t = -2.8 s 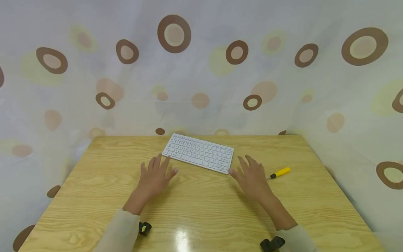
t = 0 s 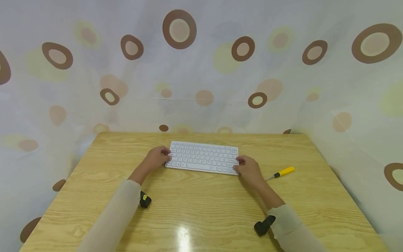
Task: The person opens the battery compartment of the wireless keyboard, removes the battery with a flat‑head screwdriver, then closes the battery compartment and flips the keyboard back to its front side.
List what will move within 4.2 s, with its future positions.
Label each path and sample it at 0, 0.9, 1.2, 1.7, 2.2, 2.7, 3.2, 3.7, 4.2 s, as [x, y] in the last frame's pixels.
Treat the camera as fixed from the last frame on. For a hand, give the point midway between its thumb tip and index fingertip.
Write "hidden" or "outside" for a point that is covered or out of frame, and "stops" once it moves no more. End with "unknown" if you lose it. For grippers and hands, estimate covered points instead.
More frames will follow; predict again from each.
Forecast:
white wireless keyboard: [203, 158] [204, 173] [204, 176] [205, 178] [204, 178] [204, 178] [202, 173] [198, 167] [194, 160]
left hand: [177, 154] [175, 173] [175, 177] [173, 174] [174, 163] [174, 162] [172, 153] [171, 143] [171, 130]
right hand: [238, 161] [242, 172] [244, 178] [246, 182] [247, 186] [246, 186] [244, 184] [237, 183] [229, 182]

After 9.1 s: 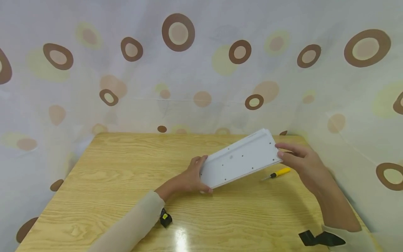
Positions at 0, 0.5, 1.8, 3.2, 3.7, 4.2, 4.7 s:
white wireless keyboard: [239, 160] [227, 166] [206, 174] stops
small white battery cover: hidden [250, 146] [227, 161] stops
left hand: [215, 170] [200, 168] [184, 171] [218, 159] [225, 160] [225, 159] [229, 159]
right hand: [278, 150] [268, 162] [244, 177] [237, 159] stops

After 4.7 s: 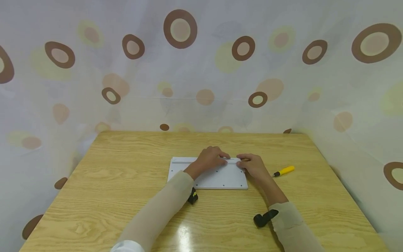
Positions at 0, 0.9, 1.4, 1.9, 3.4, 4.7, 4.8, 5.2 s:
small white battery cover: [231, 160] [231, 159] [222, 153] [195, 147] hidden [186, 150] stops
left hand: [232, 158] [234, 158] [222, 150] [198, 146] [212, 151] [226, 159] stops
right hand: [240, 158] [240, 158] [240, 158] [240, 158] [240, 158] [258, 152] [266, 153] [288, 162]

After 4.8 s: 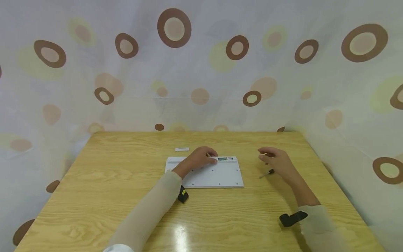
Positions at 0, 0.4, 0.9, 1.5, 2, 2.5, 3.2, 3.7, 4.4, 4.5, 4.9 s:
yellow-handled screwdriver: [272, 172] [272, 172] [278, 170] [277, 167] [271, 157] [262, 151] [242, 146] [235, 147] [230, 146] stops
right hand: [261, 151] [282, 160] [283, 163] [286, 164] [279, 148] [270, 141] [254, 136] [245, 137] [237, 137] stops

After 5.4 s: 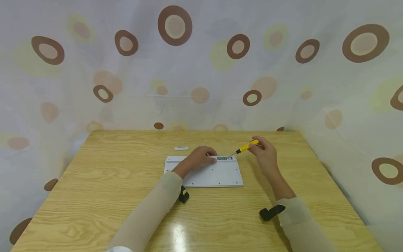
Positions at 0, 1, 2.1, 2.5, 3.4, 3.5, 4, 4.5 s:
yellow-handled screwdriver: [244, 148] [247, 156] [247, 151] [247, 154] [255, 163] [262, 163] [282, 169] [280, 170]
right hand: [253, 140] [258, 152] [258, 145] [258, 149] [261, 165] [268, 166] [286, 171] [283, 171]

